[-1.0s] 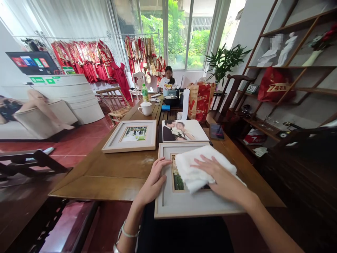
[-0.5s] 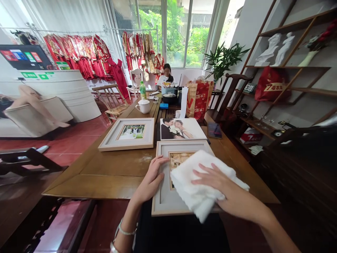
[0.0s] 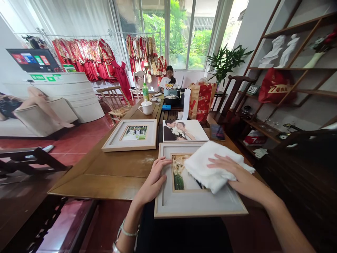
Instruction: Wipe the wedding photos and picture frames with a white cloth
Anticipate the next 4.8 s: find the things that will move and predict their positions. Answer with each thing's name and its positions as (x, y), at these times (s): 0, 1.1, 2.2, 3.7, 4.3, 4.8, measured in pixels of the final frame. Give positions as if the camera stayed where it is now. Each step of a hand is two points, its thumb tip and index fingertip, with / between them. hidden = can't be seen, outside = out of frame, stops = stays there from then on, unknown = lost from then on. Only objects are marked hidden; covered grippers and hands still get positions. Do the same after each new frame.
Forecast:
white cloth: (215, 165) (214, 158) (203, 167) (189, 165) (181, 151) (192, 190)
left hand: (164, 176)/(174, 164) (164, 176)/(173, 163) (165, 175)/(172, 162) (165, 174)/(163, 154) (166, 173)/(166, 154) (165, 172)/(172, 160)
right hand: (226, 176)/(208, 167) (223, 175)/(203, 160) (208, 185)/(184, 166) (195, 180)/(175, 170) (185, 164)/(167, 155) (193, 212)/(169, 191)

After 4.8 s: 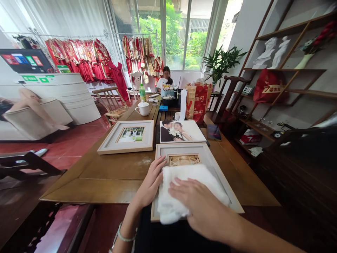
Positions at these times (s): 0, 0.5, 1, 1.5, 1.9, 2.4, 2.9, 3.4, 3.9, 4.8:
white cloth: (190, 191) (200, 169) (196, 215) (203, 148) (201, 169) (177, 148) (195, 188) (188, 162) (207, 177) (208, 199)
right hand: (191, 213)/(167, 192) (205, 189)/(182, 172) (193, 233)/(173, 226) (201, 161)/(187, 148) (204, 180)/(183, 172) (184, 159)/(167, 157) (197, 205)/(179, 194) (196, 176)/(175, 163) (216, 183)/(198, 181) (228, 202)/(206, 189)

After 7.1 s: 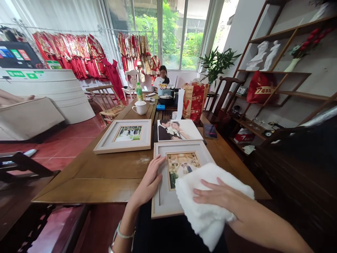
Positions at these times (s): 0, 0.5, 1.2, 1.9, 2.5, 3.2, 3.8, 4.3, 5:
white cloth: (211, 200) (203, 148) (206, 156) (211, 197) (179, 149) (187, 172) (212, 179) (188, 200) (204, 150)
right hand: (232, 216)/(195, 199) (206, 161)/(190, 146) (213, 177)/(192, 156) (224, 210)/(196, 196) (188, 161)/(168, 155) (194, 191)/(172, 171) (225, 194)/(198, 179) (199, 222)/(175, 194) (209, 162)/(194, 150)

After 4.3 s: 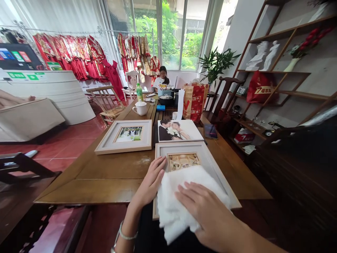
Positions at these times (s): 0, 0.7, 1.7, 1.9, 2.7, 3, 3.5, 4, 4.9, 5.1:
white cloth: (190, 200) (205, 150) (208, 148) (200, 166) (200, 145) (204, 165) (191, 203) (190, 155) (190, 195) (190, 180)
right hand: (201, 222)/(176, 194) (210, 162)/(195, 150) (206, 159)/(195, 146) (204, 180)/(187, 165) (203, 156)/(191, 144) (212, 181)/(192, 165) (209, 228)/(178, 206) (194, 164)/(179, 156) (193, 207)/(181, 200) (193, 193)/(182, 188)

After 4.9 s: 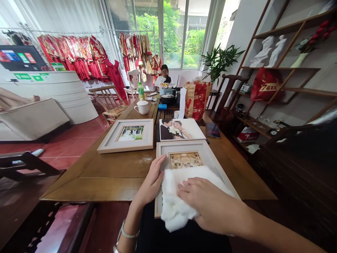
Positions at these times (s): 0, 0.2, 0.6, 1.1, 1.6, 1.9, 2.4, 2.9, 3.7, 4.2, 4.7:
white cloth: (192, 195) (192, 179) (195, 202) (212, 155) (214, 162) (229, 201) (206, 146) (219, 191) (211, 170) (209, 158) (213, 164)
right hand: (195, 207)/(182, 199) (195, 192)/(184, 188) (202, 218)/(185, 214) (218, 169)/(202, 160) (215, 177)/(197, 161) (242, 221)/(208, 195) (207, 157)/(193, 146) (226, 204)/(201, 191) (225, 182)/(201, 174) (214, 175)/(194, 160) (225, 182)/(202, 167)

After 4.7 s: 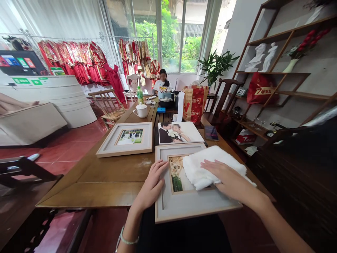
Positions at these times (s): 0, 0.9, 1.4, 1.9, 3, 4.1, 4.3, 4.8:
white cloth: (212, 167) (198, 159) (210, 173) (179, 146) (182, 152) (202, 193) (208, 165) (203, 155)
right hand: (224, 185)/(201, 170) (205, 171)/(189, 157) (215, 184)/(201, 178) (186, 156)/(169, 153) (182, 164)/(168, 157) (215, 207)/(184, 198) (218, 181)/(192, 169) (207, 167)/(190, 154)

